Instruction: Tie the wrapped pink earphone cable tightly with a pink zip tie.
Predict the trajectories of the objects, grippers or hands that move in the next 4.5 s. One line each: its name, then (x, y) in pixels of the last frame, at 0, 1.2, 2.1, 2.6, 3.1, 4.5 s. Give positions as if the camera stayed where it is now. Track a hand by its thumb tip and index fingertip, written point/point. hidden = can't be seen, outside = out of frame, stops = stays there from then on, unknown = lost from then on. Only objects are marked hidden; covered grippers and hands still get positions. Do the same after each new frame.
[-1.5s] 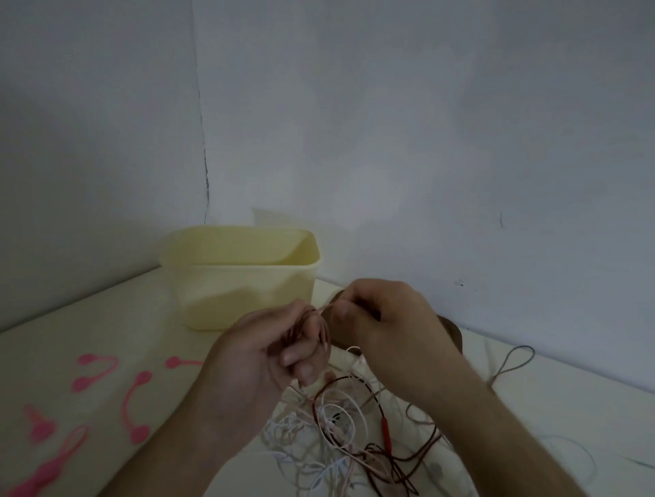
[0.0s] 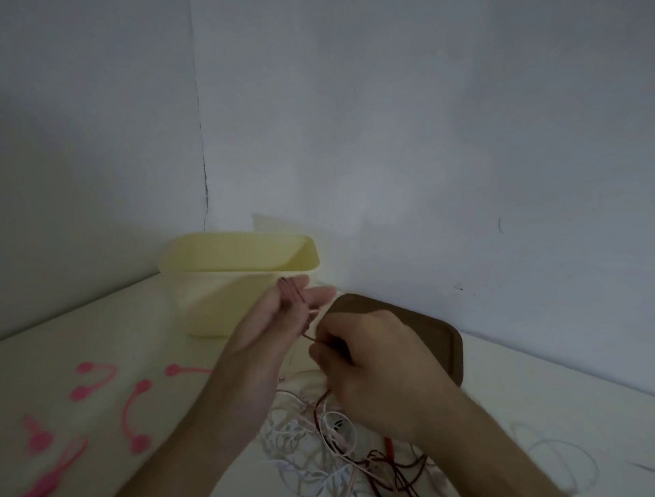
pink earphone cable: (295, 295) (290, 296) (286, 315) (308, 330) (305, 340) (292, 323)
left hand: (304, 305)/(318, 284) (305, 323)/(316, 278) (311, 323)/(307, 319) (331, 336)/(330, 353) (341, 336)/(321, 373) (322, 327)/(305, 353)
right hand: (311, 344)/(336, 362) (325, 333)/(323, 348) (436, 249)/(452, 287) (461, 297)/(450, 294) (354, 331)/(351, 345) (391, 285)/(397, 303)

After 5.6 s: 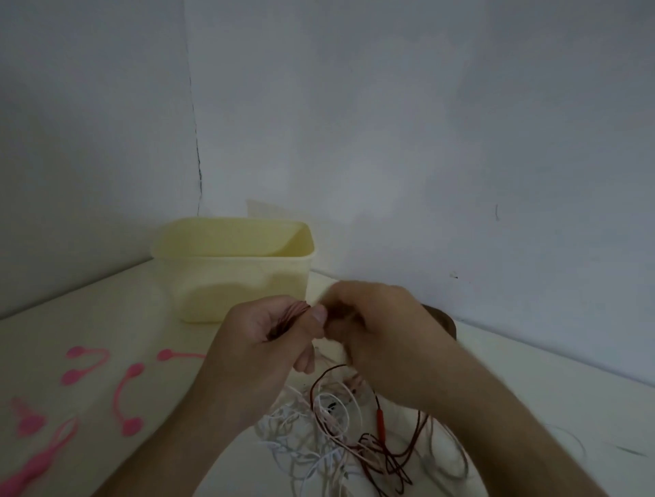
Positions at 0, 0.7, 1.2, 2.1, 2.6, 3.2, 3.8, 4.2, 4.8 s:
pink earphone cable: (293, 316) (288, 287) (318, 314) (266, 311) (251, 307) (293, 329) (269, 318) (284, 322) (283, 328)
left hand: (316, 311)/(312, 346) (280, 298)/(305, 267) (327, 319)/(338, 343) (263, 274)/(225, 319) (253, 279)/(214, 316) (302, 306)/(261, 346) (268, 288)/(229, 327) (287, 294)/(247, 337) (291, 298)/(249, 338)
right hand: (335, 320)/(315, 318) (324, 332)/(324, 356) (339, 318)/(340, 327) (357, 288)/(351, 322) (504, 265)/(511, 305) (307, 339)/(289, 317) (412, 261)/(458, 310) (397, 282)/(411, 327) (358, 300)/(354, 316)

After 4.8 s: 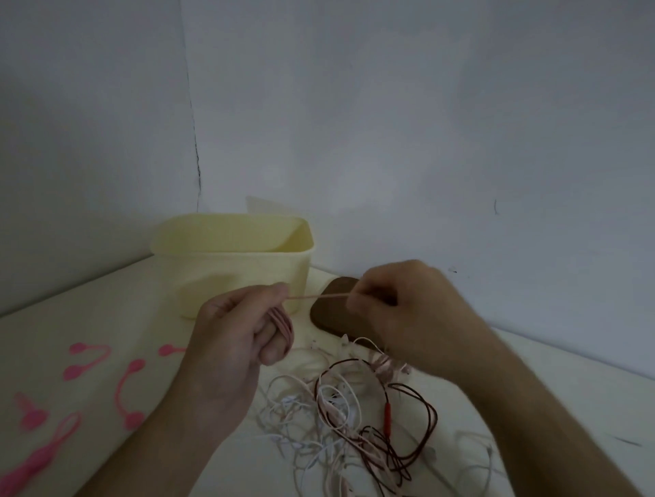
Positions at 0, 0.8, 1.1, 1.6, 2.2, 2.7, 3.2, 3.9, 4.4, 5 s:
pink earphone cable: (283, 322) (271, 315) (283, 323) (291, 321) (309, 302) (294, 291) (300, 294) (250, 281) (240, 280) (277, 291)
left hand: (290, 292)/(248, 331) (272, 279)/(236, 321) (288, 289)/(246, 330) (288, 278)/(267, 333) (304, 292)/(326, 314) (287, 290)/(318, 279) (316, 323)/(326, 293) (277, 278)/(271, 305) (260, 273)/(258, 303) (301, 291)/(295, 325)
right hand: (356, 294)/(353, 310) (484, 233)/(469, 265) (434, 305)/(445, 279) (329, 310)/(320, 327) (311, 317)/(320, 336) (328, 307)/(332, 328) (337, 309)/(326, 312) (437, 264)/(431, 276) (505, 228)/(495, 231) (436, 290)/(421, 255)

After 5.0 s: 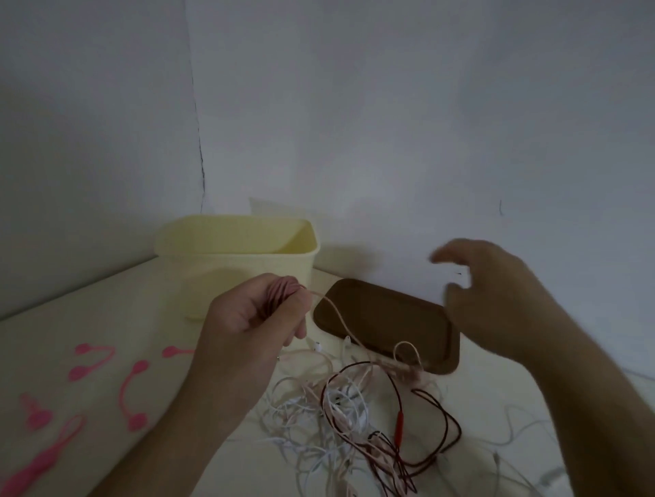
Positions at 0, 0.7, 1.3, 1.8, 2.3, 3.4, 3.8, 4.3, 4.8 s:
pink earphone cable: (280, 293) (304, 310) (314, 330) (283, 274) (301, 310) (276, 291) (303, 306) (306, 316) (331, 351)
left hand: (304, 294)/(299, 327) (302, 310)/(332, 308) (317, 302)/(326, 338) (278, 293)/(306, 254) (321, 318)/(323, 333) (291, 296)/(294, 306) (318, 315)/(323, 325) (320, 315)/(320, 342) (334, 328)/(351, 349)
right hand: (441, 293)/(425, 257) (341, 299)/(341, 322) (332, 314)/(337, 327) (332, 315)/(325, 328) (356, 294)/(353, 298) (472, 221)/(468, 267) (452, 340)/(423, 315) (367, 281)/(356, 280) (350, 291)/(357, 318)

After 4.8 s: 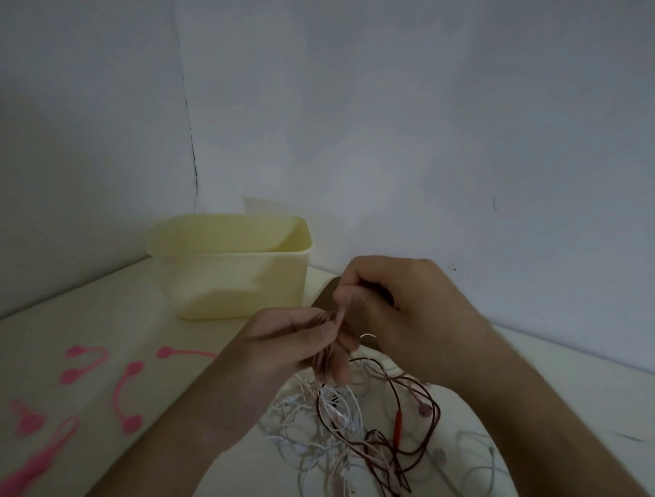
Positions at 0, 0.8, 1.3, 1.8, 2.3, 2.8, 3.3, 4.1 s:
pink earphone cable: (326, 348) (315, 327) (288, 279) (308, 294) (310, 319) (314, 343) (319, 345) (316, 318)
left hand: (329, 325)/(347, 346) (329, 353)/(336, 345) (283, 289)/(307, 261) (324, 344)/(340, 301) (336, 334)/(335, 349) (318, 356)/(333, 355) (323, 326)/(331, 315) (317, 331)/(322, 297)
right hand: (345, 288)/(352, 315) (329, 314)/(341, 322) (325, 315)/(317, 333) (314, 326)/(308, 335) (308, 312)/(312, 293) (307, 311)/(310, 320) (326, 303)/(294, 278) (334, 316)/(323, 306)

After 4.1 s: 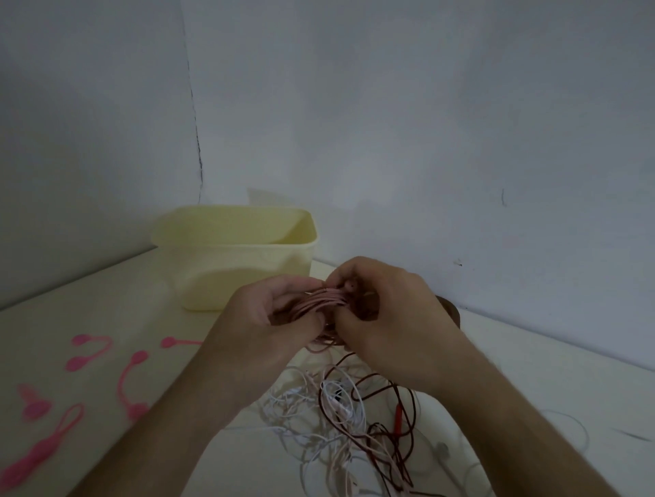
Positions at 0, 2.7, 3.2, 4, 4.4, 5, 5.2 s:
pink earphone cable: (321, 310) (280, 329) (295, 324) (290, 329) (286, 331) (285, 332) (282, 327)
pink silicone cable tie: (191, 342) (134, 250) (310, 302) (301, 302) (297, 308) (298, 317) (297, 314)
left hand: (321, 323)/(328, 290) (280, 313)/(292, 318) (286, 310)/(305, 307) (289, 313)/(307, 311) (286, 312)/(303, 309) stops
right hand: (339, 309)/(329, 298) (213, 247)/(196, 242) (337, 293)/(317, 306) (307, 308)/(310, 310) (304, 315)/(305, 320) (299, 326)/(291, 320) (295, 323)/(287, 322)

